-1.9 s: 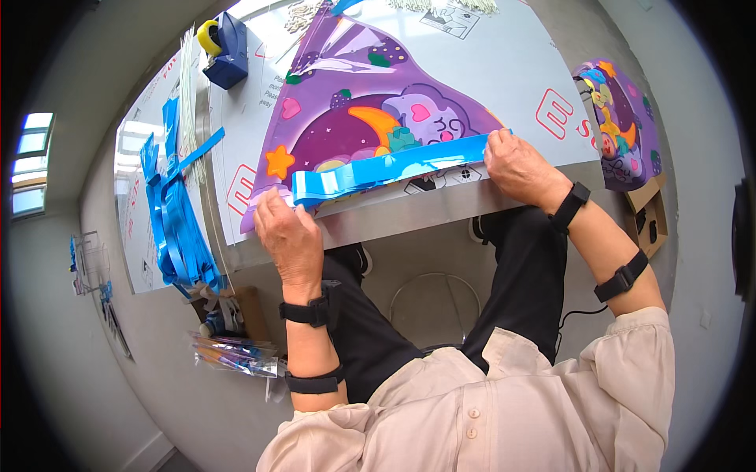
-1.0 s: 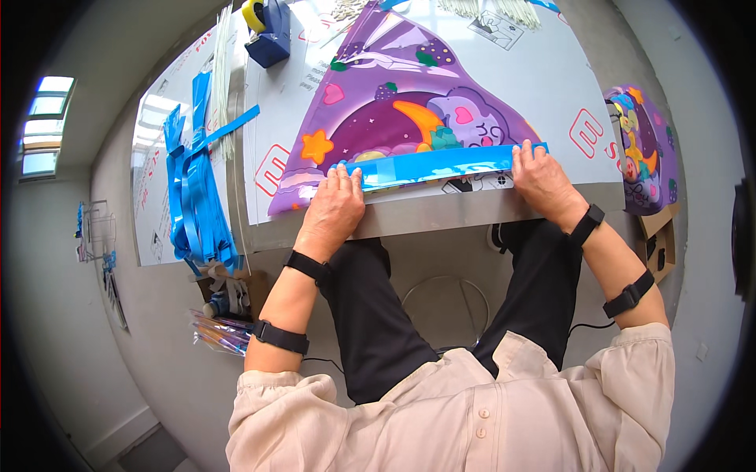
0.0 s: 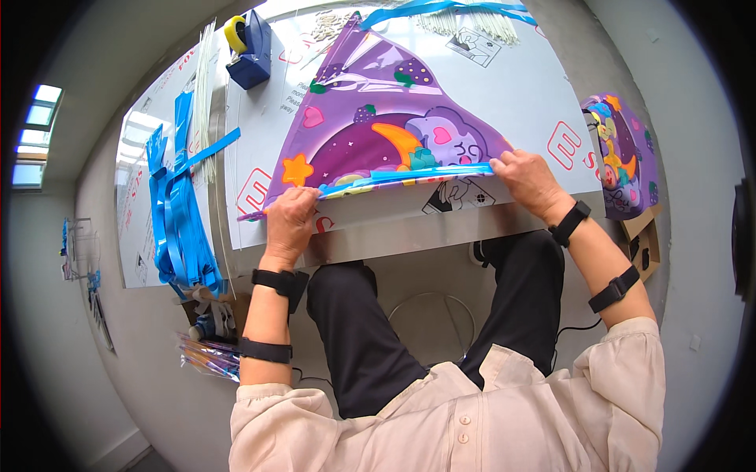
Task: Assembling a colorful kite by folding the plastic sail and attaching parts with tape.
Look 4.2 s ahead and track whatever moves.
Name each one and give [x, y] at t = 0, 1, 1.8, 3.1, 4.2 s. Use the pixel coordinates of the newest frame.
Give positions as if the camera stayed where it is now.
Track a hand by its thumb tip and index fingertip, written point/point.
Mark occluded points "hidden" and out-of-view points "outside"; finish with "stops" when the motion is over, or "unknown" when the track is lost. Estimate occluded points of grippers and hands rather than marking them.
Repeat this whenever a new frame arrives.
blue ribbon tail: [408, 176] [417, 190] [425, 185] [414, 179] [414, 150]
left hand: [313, 205]/[318, 192] [315, 238]/[316, 219] [402, 212]/[408, 184] [366, 203]/[376, 185] [367, 185]/[387, 129]
right hand: [506, 172]/[500, 167] [504, 183]/[487, 167] [503, 183]/[479, 167] [506, 160]/[502, 159] [507, 152]/[506, 150]

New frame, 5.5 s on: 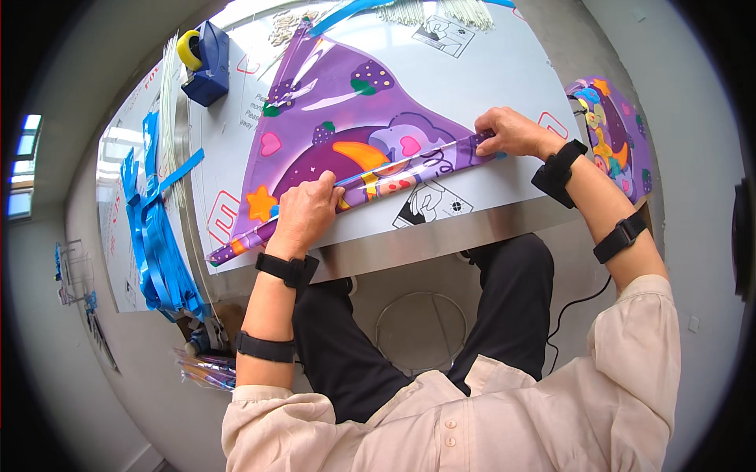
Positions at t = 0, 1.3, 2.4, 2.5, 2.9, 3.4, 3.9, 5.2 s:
purple printed kite sail: [343, 136] [330, 141] [328, 137] [326, 136] [332, 130] [329, 133] [329, 131] [323, 137]
thin white rod: hidden hidden hidden hidden [182, 191] [178, 168] [119, 168] [359, 176]
left hand: [341, 189]/[326, 192] [295, 203]/[282, 202] [352, 244]/[324, 203] [326, 254]/[307, 220] [192, 189]/[190, 195] [183, 187]/[181, 190] [217, 256]/[215, 261] [301, 204]/[300, 202]
right hand: [476, 144]/[489, 138] [382, 238]/[369, 184] [369, 237]/[355, 187] [368, 239]/[355, 188] [364, 238]/[362, 189] [361, 235]/[359, 188] [358, 228]/[351, 185] [358, 228]/[348, 186]

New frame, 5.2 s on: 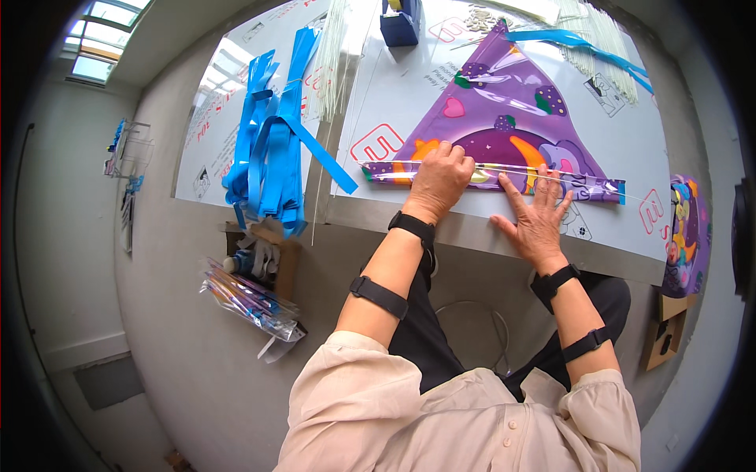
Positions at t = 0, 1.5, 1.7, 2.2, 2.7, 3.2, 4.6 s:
left hand: [458, 171]/[459, 169] [443, 186]/[463, 168] [443, 189]/[467, 170] [447, 192]/[481, 171] [450, 191]/[483, 171] [479, 199]/[487, 172] [384, 18]/[381, 21]
right hand: [494, 216]/[503, 176] [535, 206]/[543, 188] [537, 198]/[546, 178] [528, 198]/[538, 174] [506, 205]/[503, 176] [504, 207]/[504, 177] [506, 240]/[511, 181]

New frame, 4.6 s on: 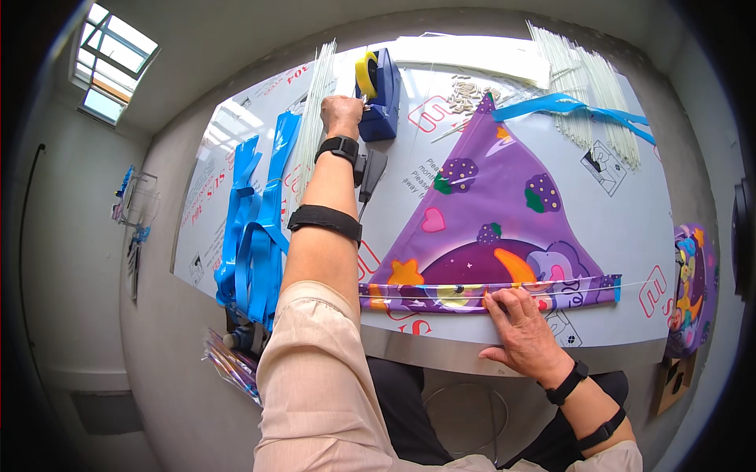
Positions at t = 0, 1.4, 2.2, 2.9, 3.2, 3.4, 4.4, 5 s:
left hand: [358, 102]/[355, 106] [355, 121]/[355, 125] [367, 129]/[362, 132] [487, 287]/[477, 290] [486, 288]/[476, 287] [483, 286]/[475, 285] [461, 285]/[448, 275] [471, 313]/[482, 287]

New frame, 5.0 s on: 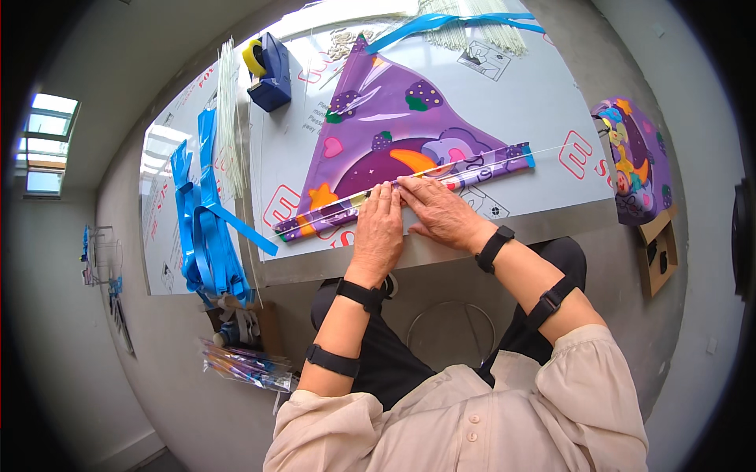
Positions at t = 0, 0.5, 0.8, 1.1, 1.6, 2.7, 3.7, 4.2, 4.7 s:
purple printed kite sail: [387, 145] [387, 141] [384, 141] [388, 141] [402, 139] [410, 148] [404, 159] [410, 158] [414, 152]
left hand: [395, 214]/[396, 188] [402, 218]/[392, 187] [335, 131]/[323, 122] [334, 125]/[324, 124] [343, 132]/[343, 125] [394, 192]/[388, 166] [402, 193]/[389, 161] [397, 195]/[387, 163] [392, 197]/[386, 165]
right hand: [412, 226]/[402, 187] [417, 228]/[409, 186] [414, 236]/[407, 191] [418, 241]/[410, 192] [421, 236]/[409, 189] [429, 212]/[412, 177] [450, 169]/[434, 151] [457, 174]/[448, 148] [471, 165]/[458, 143]

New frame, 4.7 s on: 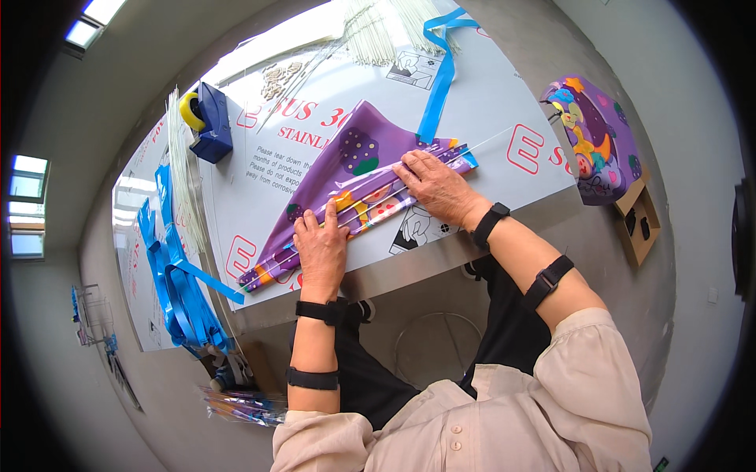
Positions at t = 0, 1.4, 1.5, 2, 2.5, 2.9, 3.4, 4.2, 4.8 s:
purple printed kite sail: [354, 183] [348, 182] [344, 182] [374, 178] [357, 189] [361, 188] [351, 191] stops
blue ribbon tail: [446, 65] [446, 69] [448, 69] [459, 78] [418, 118] [414, 126] [367, 171] [358, 180] [357, 183]
left hand: [342, 231]/[329, 201] [428, 130]/[414, 115] [425, 131]/[416, 117] [418, 141]/[421, 130] [371, 177]/[374, 170] [367, 188]/[362, 182] [323, 215]/[312, 220] [306, 222]/[295, 227] [306, 229]/[299, 227]
right hand: [415, 184]/[398, 164] [405, 198]/[394, 183] [404, 196]/[394, 181] [403, 199]/[395, 176] [414, 201]/[407, 168] [412, 196]/[406, 160] [414, 194]/[407, 159] [415, 192]/[405, 153] [403, 180]/[396, 163]

